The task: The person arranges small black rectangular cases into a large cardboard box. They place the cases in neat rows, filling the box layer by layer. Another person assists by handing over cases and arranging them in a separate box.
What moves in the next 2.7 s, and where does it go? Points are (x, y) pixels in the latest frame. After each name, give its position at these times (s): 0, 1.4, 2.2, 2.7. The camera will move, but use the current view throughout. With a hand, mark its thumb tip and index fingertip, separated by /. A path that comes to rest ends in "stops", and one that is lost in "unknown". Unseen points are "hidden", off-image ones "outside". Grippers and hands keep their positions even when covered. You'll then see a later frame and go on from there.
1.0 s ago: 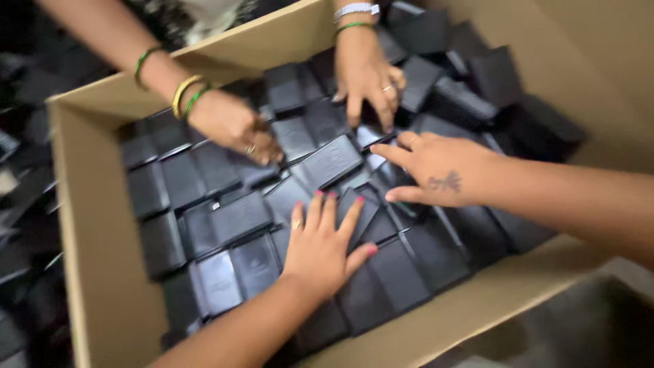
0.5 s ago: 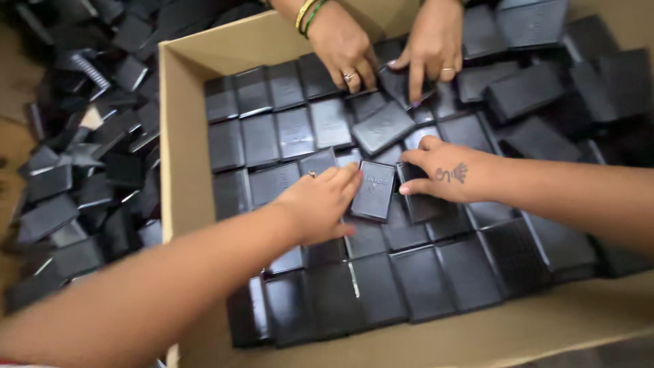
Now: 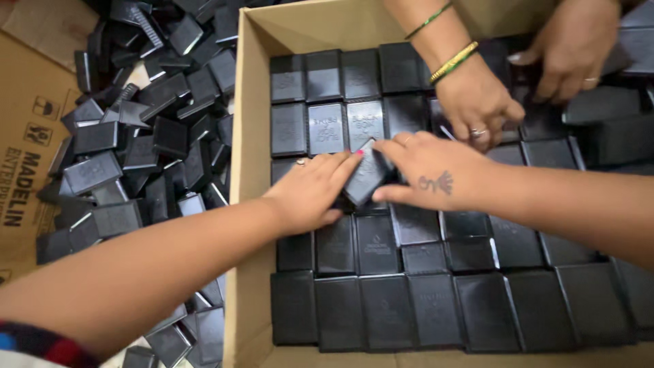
small black rectangular case: (366, 173) (422, 215) (465, 246) (434, 228)
small black rectangular case: hidden (467, 209) (506, 242) (470, 246)
small black rectangular case: hidden (370, 246) (400, 252) (332, 220)
left hand: (337, 220)/(354, 149) (383, 271)/(372, 187) (410, 296)/(457, 235) (418, 282)/(446, 214)
right hand: (383, 198)/(382, 144) (466, 194)/(418, 105) (494, 254)/(507, 196) (481, 264)/(472, 203)

